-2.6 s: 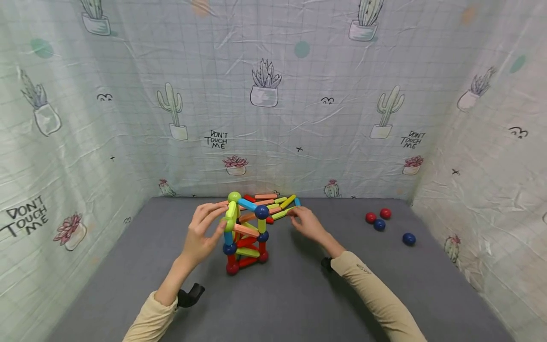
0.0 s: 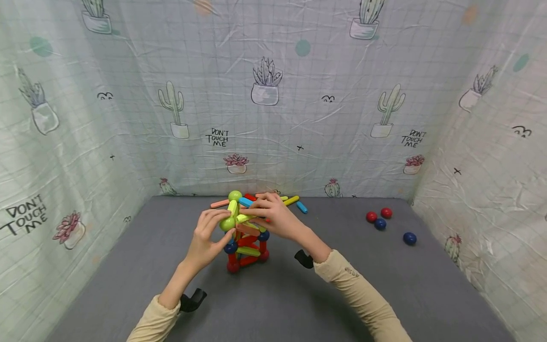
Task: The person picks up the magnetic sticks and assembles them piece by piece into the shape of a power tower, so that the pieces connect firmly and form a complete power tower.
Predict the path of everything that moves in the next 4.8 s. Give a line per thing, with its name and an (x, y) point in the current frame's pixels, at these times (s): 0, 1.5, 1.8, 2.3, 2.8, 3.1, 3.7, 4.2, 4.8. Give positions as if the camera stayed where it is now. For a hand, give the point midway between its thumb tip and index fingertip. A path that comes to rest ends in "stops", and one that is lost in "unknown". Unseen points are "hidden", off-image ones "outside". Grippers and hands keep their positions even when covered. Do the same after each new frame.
short lime-green stick: (282, 219) (282, 219) (282, 219) (283, 225) (281, 210) (281, 203) (236, 180) (233, 185) (233, 185)
right hand: (244, 219) (291, 204) (282, 218) (279, 225) (284, 226) (275, 204) (233, 179) (248, 177) (295, 200)

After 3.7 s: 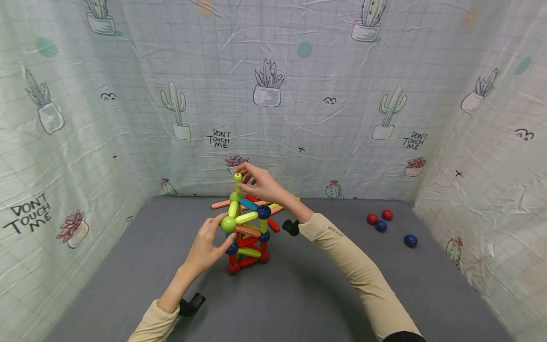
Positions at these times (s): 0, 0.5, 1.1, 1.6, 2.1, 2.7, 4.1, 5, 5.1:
short light-blue stick: hidden hidden hidden hidden hidden (273, 189) (267, 207) stops
short red stick: (274, 225) (274, 225) (274, 225) (274, 225) (274, 225) (274, 225) (274, 225) (282, 214) (284, 206)
left hand: (230, 227) (229, 227) (230, 227) (230, 228) (229, 227) (230, 228) (228, 232) (228, 242) (228, 243)
right hand: (234, 180) (250, 178) (296, 202) (298, 213) (295, 216) (268, 185) (269, 221) (277, 214) (278, 207)

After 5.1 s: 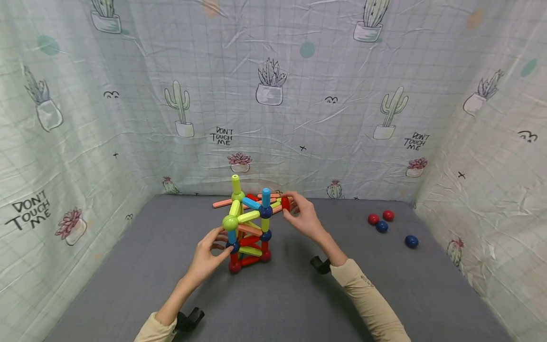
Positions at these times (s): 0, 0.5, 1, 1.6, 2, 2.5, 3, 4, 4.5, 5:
magnetic stick-and-ball tower: (249, 233) (251, 233) (261, 234) (276, 229) (284, 227) stops
short red stick: (285, 203) (239, 207) (256, 208) (294, 205) (304, 203) stops
red magnetic ball: (373, 219) (373, 219) (373, 219) (373, 219) (373, 219) (368, 217) (365, 216) (287, 167) stops
dark blue magnetic ball: (382, 227) (382, 227) (382, 227) (382, 227) (382, 227) (382, 227) (382, 227) (382, 227) (384, 229) (322, 173)
left hand: (229, 239) (234, 241) (255, 244) (292, 246) (296, 245) (259, 227) (266, 230) (267, 217) (271, 207) (269, 205)
right hand: (279, 204) (235, 209) (251, 209) (289, 205) (310, 199) (360, 209) (359, 214) (319, 170) (378, 226) (320, 178)

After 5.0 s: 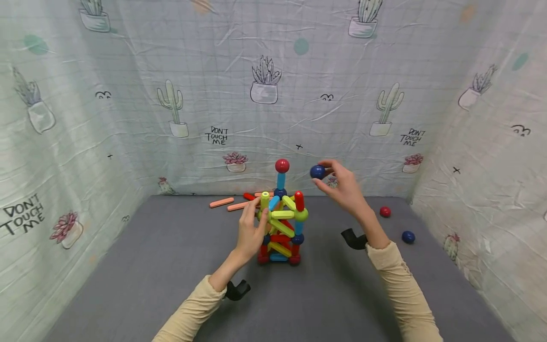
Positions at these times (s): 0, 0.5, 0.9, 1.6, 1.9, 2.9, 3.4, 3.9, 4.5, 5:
magnetic stick-and-ball tower: (282, 225) (281, 224) (281, 225) (280, 224) (281, 223) (280, 224) (282, 226) (283, 226) (306, 223) (307, 223)
dark blue magnetic ball: (317, 172) (296, 185) stops
red magnetic ball: (385, 212) (385, 212) (385, 212) (378, 212) (376, 212) (303, 184) (333, 185) stops
left hand: (265, 205) (265, 205) (264, 207) (262, 217) (262, 217) (263, 219) (262, 225) (264, 233) (286, 230) (266, 217)
right hand: (315, 176) (274, 183) (360, 187) (381, 215) (373, 211) (298, 187) (302, 186) (298, 214) (323, 211) (326, 209)

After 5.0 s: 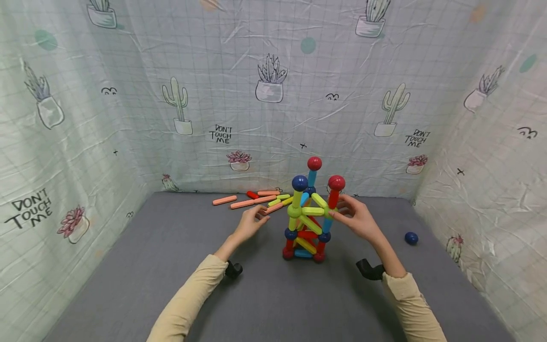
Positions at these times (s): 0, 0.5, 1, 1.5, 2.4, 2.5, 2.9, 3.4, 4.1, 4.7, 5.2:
long salmon-orange stick: (273, 208) (273, 208) (275, 209) (270, 215) (264, 215) (266, 206) (269, 200) (281, 166) (320, 198) (318, 199) (311, 194)
left hand: (269, 214) (262, 207) (269, 212) (264, 216) (262, 212) (261, 206) (261, 202) (274, 171) (316, 195) (314, 190) (298, 193)
right hand: (329, 207) (329, 204) (329, 204) (329, 205) (330, 205) (329, 204) (329, 201) (332, 197) (334, 196) (333, 198) (329, 202)

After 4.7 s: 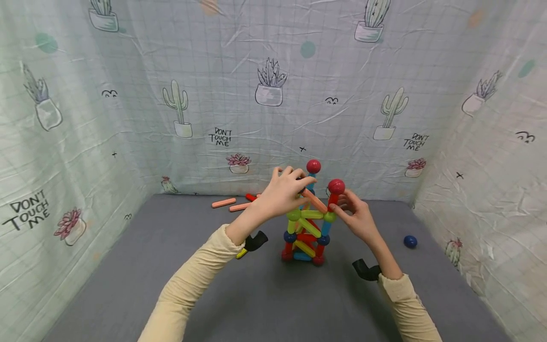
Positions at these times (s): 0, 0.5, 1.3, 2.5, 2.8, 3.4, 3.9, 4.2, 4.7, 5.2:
long yellow stick: (242, 253) (242, 253) (242, 253) (252, 244) (264, 215) (326, 189) (320, 196) stops
left hand: (313, 192) (296, 195) (287, 195) (246, 245) (255, 220) (316, 189) (318, 194) (316, 195) (313, 193) (307, 191)
right hand: (331, 200) (327, 204) (312, 219) (333, 187) (330, 187) (331, 186) (331, 186) (330, 185) (328, 186) (328, 191)

